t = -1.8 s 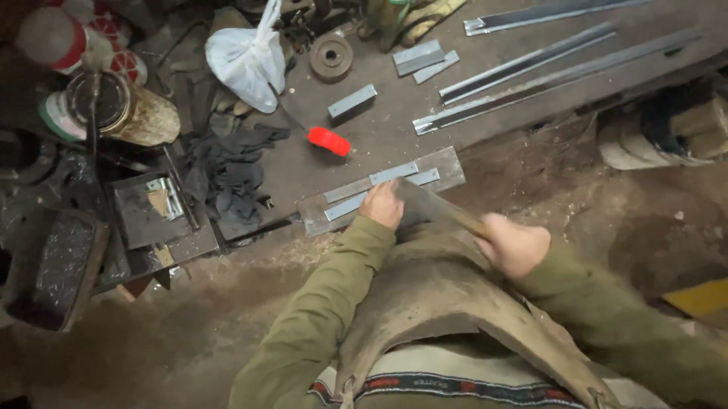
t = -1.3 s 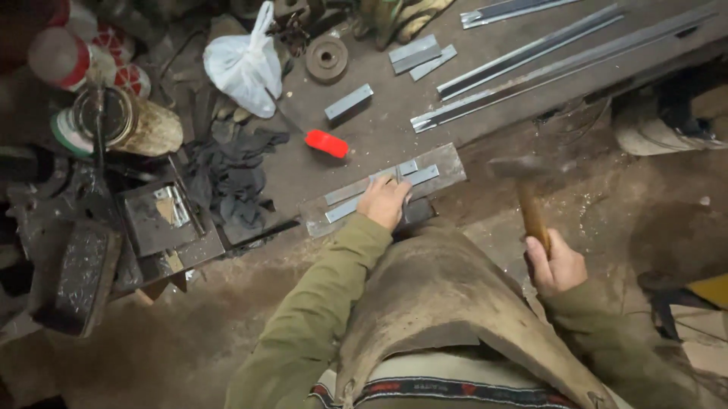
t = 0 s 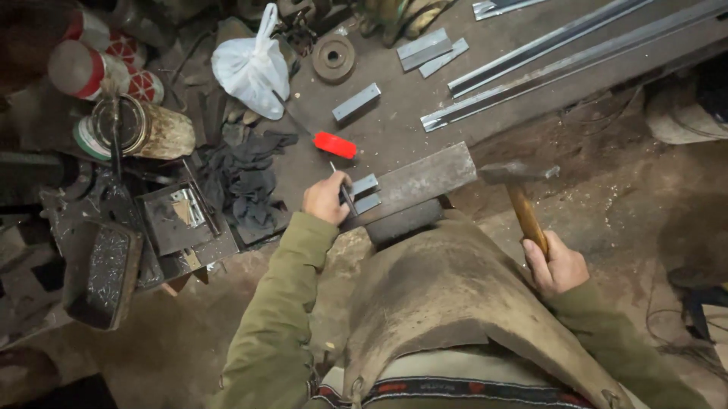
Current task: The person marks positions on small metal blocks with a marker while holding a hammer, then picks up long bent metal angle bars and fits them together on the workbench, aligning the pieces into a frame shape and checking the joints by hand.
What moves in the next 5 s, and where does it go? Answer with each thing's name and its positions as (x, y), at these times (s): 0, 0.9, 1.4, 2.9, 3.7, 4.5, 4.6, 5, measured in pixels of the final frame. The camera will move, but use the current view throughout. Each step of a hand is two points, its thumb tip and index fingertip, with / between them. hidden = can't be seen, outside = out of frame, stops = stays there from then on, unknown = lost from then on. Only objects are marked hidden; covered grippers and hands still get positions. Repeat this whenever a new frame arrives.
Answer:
wooden-handled hammer: (524, 211) (513, 212) (511, 213) (538, 233) (548, 225) (548, 216) (547, 216) (537, 215)
dark metal center punch: (344, 189) (362, 211) (349, 162) (418, 23) (427, 35) (426, 155) (417, 153) (401, 178)
small flat metal plate: (362, 185) (368, 203) (358, 149) (343, 87) stops
small flat metal plate: (444, 58) (444, 58) (444, 58) (449, 45) (447, 45) (454, 163) (449, 164) (423, 161)
small flat metal plate: (422, 45) (422, 45) (422, 45) (439, 32) hidden hidden hidden (454, 166)
left hand: (349, 200)/(347, 184) (359, 216)/(359, 202) (352, 170)/(347, 146) (433, 58)/(426, 20) (425, 56)/(432, 41) (436, 163)/(429, 148) (426, 161)/(419, 150) (397, 180)/(402, 172)
right hand: (528, 244)/(531, 242) (517, 246)/(522, 240) (515, 248)/(520, 241) (530, 268)/(539, 265) (546, 259)/(551, 255) (552, 249)/(556, 238) (551, 249)/(554, 240) (542, 248)/(545, 241)

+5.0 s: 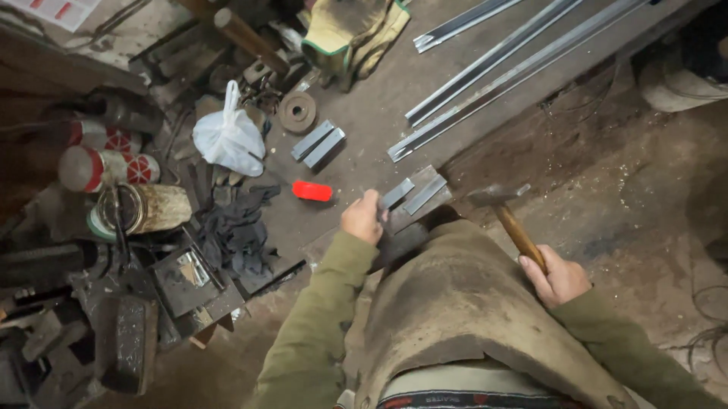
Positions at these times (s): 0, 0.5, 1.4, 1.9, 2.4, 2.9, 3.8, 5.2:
wooden-handled hammer: (515, 228) (500, 229) (506, 236) (491, 245) (466, 259) (444, 268) (436, 268) (373, 257)
dark metal center punch: (380, 214) (352, 232) (386, 233) (339, 256) (299, 263) (309, 256) (309, 258) (343, 246)
small flat metal plate: (396, 194) (395, 197) (395, 197) (348, 239) (325, 253) stops
small flat metal plate: (424, 194) (424, 194) (397, 197) stops
left hand: (377, 215)/(379, 208) (358, 236)/(350, 226) (391, 227)/(380, 221) (339, 254)/(336, 245) (309, 257)/(314, 256) (317, 252)/(321, 251) (317, 254)/(321, 252) (348, 253)/(344, 242)
right hand: (525, 262)/(529, 252) (510, 261)/(514, 250) (511, 270)/(517, 261) (503, 275)/(508, 265) (470, 288)/(474, 279) (448, 298)/(454, 288) (440, 295)/(448, 288) (399, 285)/(408, 271)

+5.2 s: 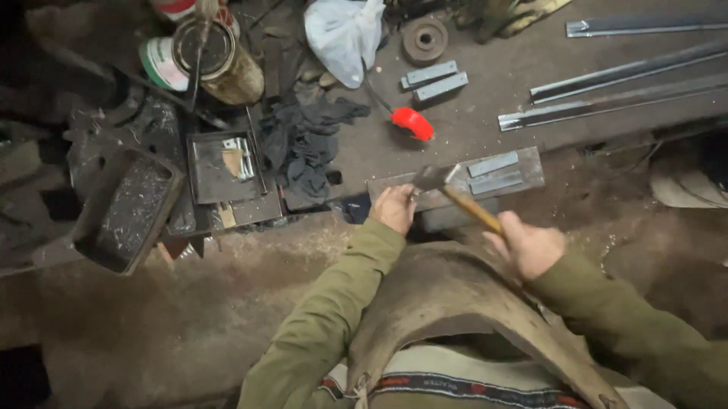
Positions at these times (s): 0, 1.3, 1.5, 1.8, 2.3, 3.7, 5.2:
wooden-handled hammer: (469, 206) (558, 241) (555, 242) (553, 242) (531, 211) (614, 236) (601, 237)
dark metal center punch: (411, 193) (418, 181) (417, 181) (416, 182) (445, 182) (471, 176) (480, 162)
small flat metal plate: (493, 164) (493, 164) (493, 164) (493, 164) (493, 164) (483, 171) (471, 175)
left hand: (414, 202)/(413, 190) (430, 179)/(429, 179) (428, 180)/(429, 180) (428, 180)/(428, 179) (450, 183)/(445, 176) (474, 182)/(484, 168) (489, 160)/(488, 161)
right hand: (489, 241)/(504, 230) (564, 269)/(568, 255) (561, 270)/(566, 257) (559, 270)/(565, 256) (547, 246)/(557, 229) (609, 269)/(605, 268) (602, 268)/(601, 267)

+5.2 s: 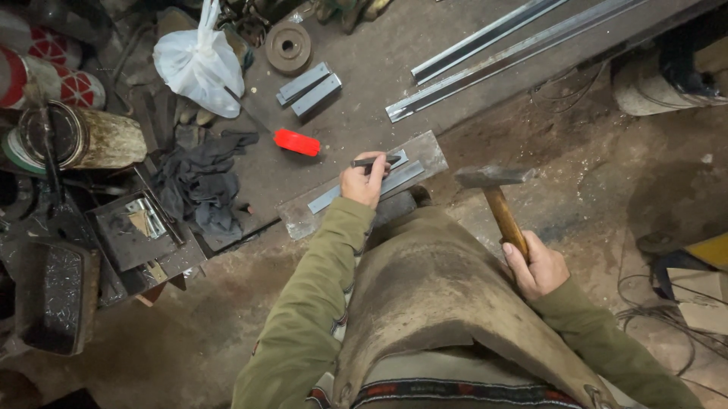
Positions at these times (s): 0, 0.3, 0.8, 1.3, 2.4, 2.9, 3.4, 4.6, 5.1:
wooden-handled hammer: (504, 214) (502, 214) (496, 206) (476, 181) (505, 208) (493, 212) (482, 215) (509, 188) (513, 223)
dark metal center punch: (374, 161) (374, 161) (388, 158) (407, 155) (334, 182) (339, 181) (341, 182) (327, 197) (381, 178)
left hand: (381, 159)/(384, 157) (382, 159)/(384, 158) (400, 155)/(395, 152) (410, 161)/(405, 157) (340, 178)/(344, 175) (343, 177)/(347, 176) (347, 179)/(349, 177) (333, 186)/(331, 176) (395, 179)/(397, 176)
right hand: (506, 248)/(510, 244) (506, 248)/(510, 243) (503, 242)/(507, 229) (491, 218)/(500, 190) (505, 242)/(502, 241) (494, 246)/(495, 239) (486, 247)/(487, 239) (504, 221)/(504, 222) (512, 254)/(511, 249)

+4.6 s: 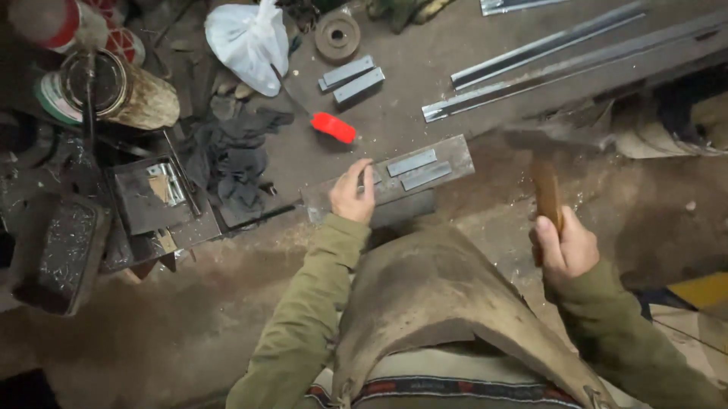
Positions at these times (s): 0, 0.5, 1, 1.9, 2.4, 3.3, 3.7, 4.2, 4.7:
wooden-handled hammer: (547, 190) (538, 228) (538, 230) (535, 228) (556, 209) (535, 221) (518, 230) (513, 232) (470, 222)
dark metal center punch: (361, 182) (412, 172) (418, 170) (431, 170) (452, 169) (376, 189) (380, 188) (381, 188) (409, 192)
left hand: (369, 172)/(368, 162) (427, 174)/(427, 172) (430, 170)/(432, 167) (443, 169)/(437, 165) (453, 173)/(449, 167) (389, 188)/(391, 186) (394, 187)/(395, 185) (395, 187)/(396, 184) (412, 197)/(412, 180)
right hand: (540, 220)/(536, 222) (535, 258)/(532, 254) (539, 260)/(535, 257) (538, 258)/(541, 249) (561, 241)/(571, 216) (533, 251)/(527, 251) (521, 260)/(520, 255) (517, 263)/(519, 257) (489, 251)/(497, 236)

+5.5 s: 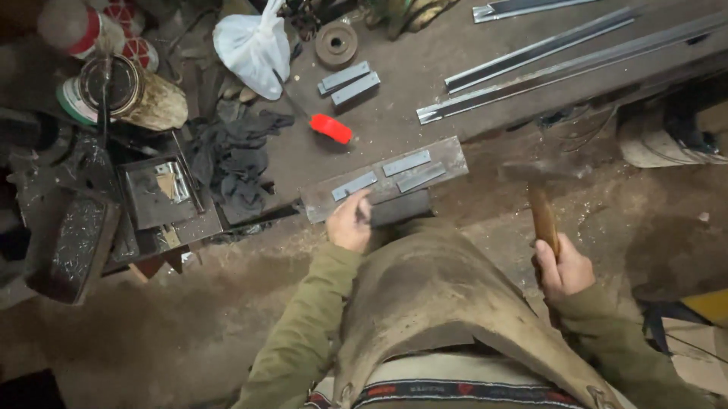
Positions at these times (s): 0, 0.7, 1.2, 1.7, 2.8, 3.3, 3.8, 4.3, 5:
wooden-handled hammer: (543, 212) (525, 238) (518, 232) (501, 230) (486, 237) (482, 219) (514, 121) (476, 25) (500, 21)
dark metal center punch: (363, 211) (387, 173) (397, 175) (357, 173) (331, 67) (334, 153) (390, 175) (445, 165) (419, 59)
small flat metal plate: (354, 185) (354, 185) (354, 185) (381, 175) hidden hidden hidden hidden hidden
small flat metal plate: (406, 162) (409, 161) (415, 159) (381, 172) (334, 59) (338, 76) stops
small flat metal plate: (421, 176) (421, 176) (420, 162) (385, 177) hidden hidden hidden hidden hidden
left hand: (364, 208)/(369, 192) (391, 177)/(385, 165) (396, 181)/(395, 169) (368, 185)/(366, 178) (336, 75)/(332, 58) (351, 139)/(347, 166) (406, 180)/(389, 178) (458, 163)/(444, 167) (422, 74)/(416, 51)
right hand: (539, 244)/(537, 246) (539, 270)/(540, 263) (526, 260)/(527, 259) (507, 256)/(512, 255) (484, 263)/(489, 258) (497, 239)/(513, 221) (550, 113)/(554, 92) (515, 1)/outside (580, 131)/(586, 123)

